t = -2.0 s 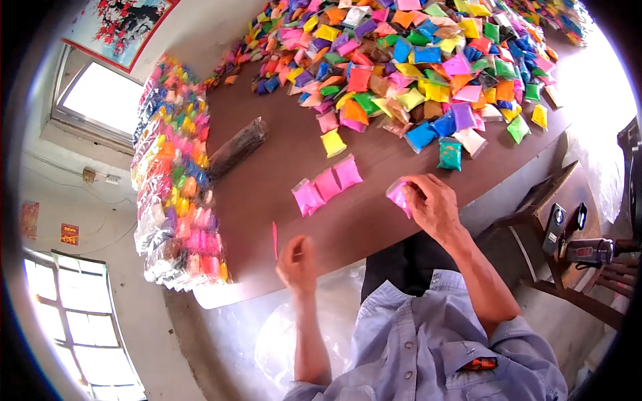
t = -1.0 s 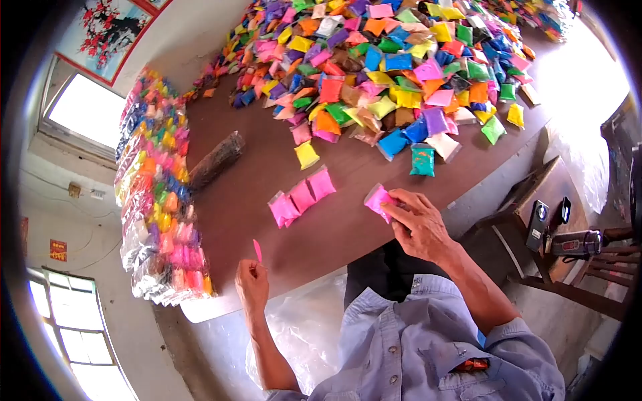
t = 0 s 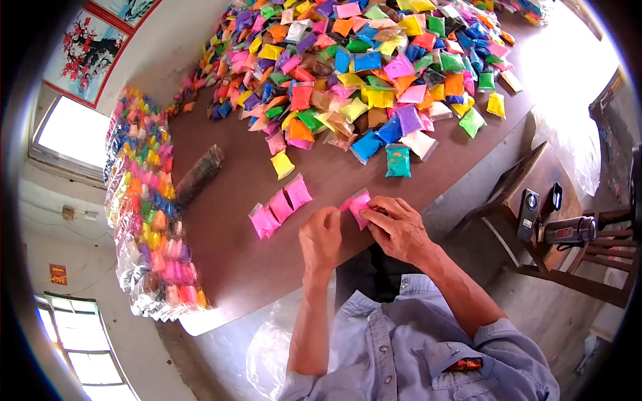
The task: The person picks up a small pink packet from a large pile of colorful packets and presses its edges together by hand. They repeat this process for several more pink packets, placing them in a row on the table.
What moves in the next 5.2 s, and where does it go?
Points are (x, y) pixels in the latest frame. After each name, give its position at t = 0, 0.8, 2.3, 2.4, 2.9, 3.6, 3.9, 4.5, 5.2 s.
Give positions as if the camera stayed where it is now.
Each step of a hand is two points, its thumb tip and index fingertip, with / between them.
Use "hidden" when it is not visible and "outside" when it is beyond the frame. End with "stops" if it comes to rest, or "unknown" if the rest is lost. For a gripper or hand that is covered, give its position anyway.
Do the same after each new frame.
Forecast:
thin pink plastic tool: (345, 206) (358, 190) (356, 209) (353, 202) (369, 193) (349, 204) (361, 217) (362, 222) (351, 215)
left hand: (336, 213)/(334, 211) (348, 199)/(347, 197) (352, 216)/(349, 213) (345, 211)/(342, 208) (358, 200)/(356, 198) (343, 216)/(340, 215) (354, 226)/(351, 224) (356, 232)/(353, 230) (346, 226)/(343, 225)
right hand: (376, 226)/(366, 213) (378, 229)/(368, 216) (376, 216)/(378, 207) (376, 216)/(378, 208) (376, 217)/(377, 206) (375, 219)/(377, 210) (379, 214)/(379, 209) (377, 214)/(375, 205) (372, 215)/(370, 203)

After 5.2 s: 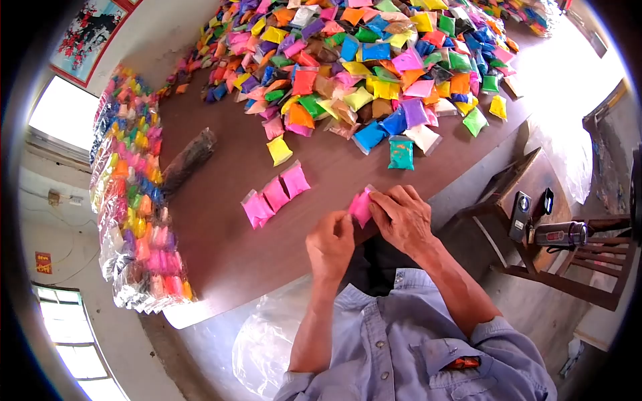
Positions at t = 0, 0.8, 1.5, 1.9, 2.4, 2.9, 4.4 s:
pink packet: (362, 207) (360, 208) (353, 207) (355, 207) (357, 206) (355, 205) (334, 203)
thin pink plastic tool: (353, 206) (344, 211) (351, 216) (354, 218) (238, 243) (216, 239) (212, 241)
left hand: (346, 216)/(343, 216) (339, 224)/(336, 224) (343, 228)/(342, 227) (349, 228)/(348, 228) (241, 253)/(240, 252) (217, 248)/(218, 249) (213, 250)/(216, 251)
right hand: (374, 207)/(373, 194) (374, 207)/(375, 193) (370, 220)/(370, 201) (370, 220)/(371, 200) (369, 225)/(366, 202) (355, 239)/(359, 205) (347, 215)/(339, 201)

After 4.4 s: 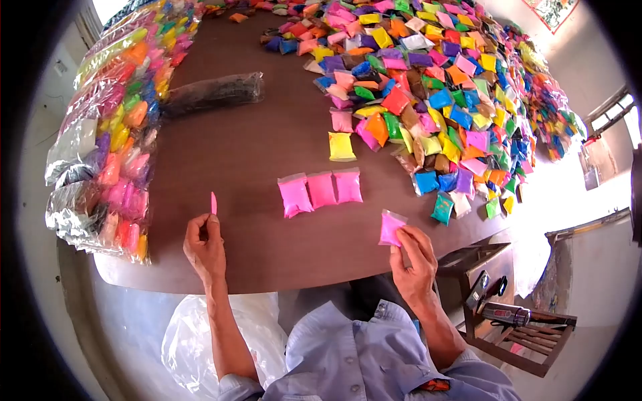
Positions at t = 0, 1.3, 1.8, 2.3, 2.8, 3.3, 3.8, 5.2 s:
right hand: (397, 244)/(401, 230) (357, 200)/(357, 185) (360, 142)/(358, 136) (332, 99)/(325, 85) (437, 82)/(430, 67) (439, 105)/(443, 86) (426, 107)/(425, 100) (406, 100)/(408, 89)

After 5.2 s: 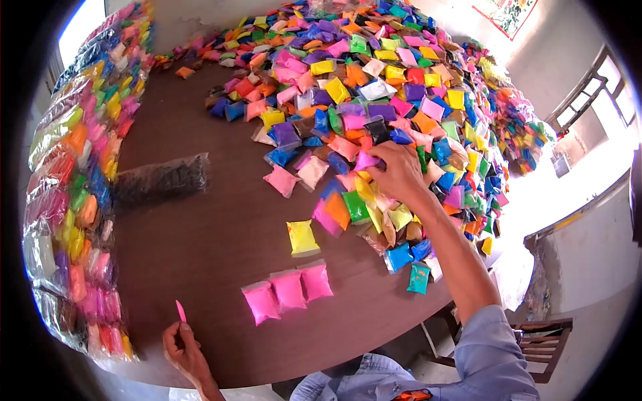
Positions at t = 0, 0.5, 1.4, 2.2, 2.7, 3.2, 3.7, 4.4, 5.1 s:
thin pink plastic tool: (181, 312) (180, 311) (203, 222) (197, 280) (202, 326) stops
pink packet: (354, 121) (354, 121) (352, 120) (400, 267) (374, 324) (368, 328) (363, 329) (366, 333) (369, 326)
left hand: (180, 325)/(182, 325) (180, 324)/(182, 324) (200, 234)/(200, 236) (195, 294)/(193, 291) (316, 341)/(308, 333) (354, 316)/(349, 310) (359, 324)/(356, 319) (360, 325)/(357, 323) (365, 324)/(359, 322)
right hand: (370, 170)/(371, 156) (375, 177)/(372, 161) (356, 131)/(356, 120) (406, 266)/(397, 262) (378, 327)/(376, 317) (387, 326)/(385, 315) (380, 323)/(375, 318) stops

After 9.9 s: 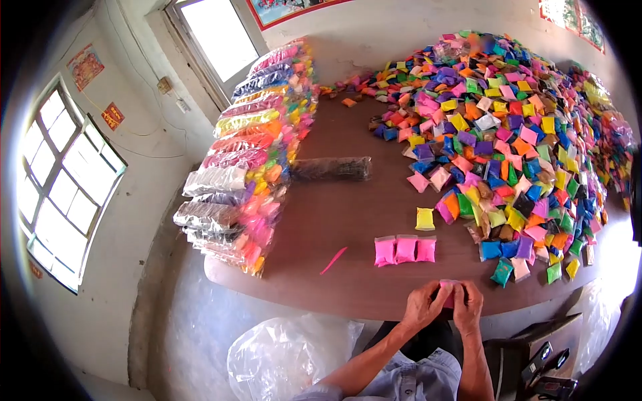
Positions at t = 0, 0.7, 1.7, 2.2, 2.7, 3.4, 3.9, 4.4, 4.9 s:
pink packet: (448, 292) (447, 297) (453, 288) (454, 285) (454, 279) (449, 290) (449, 297) (445, 296) (443, 294)

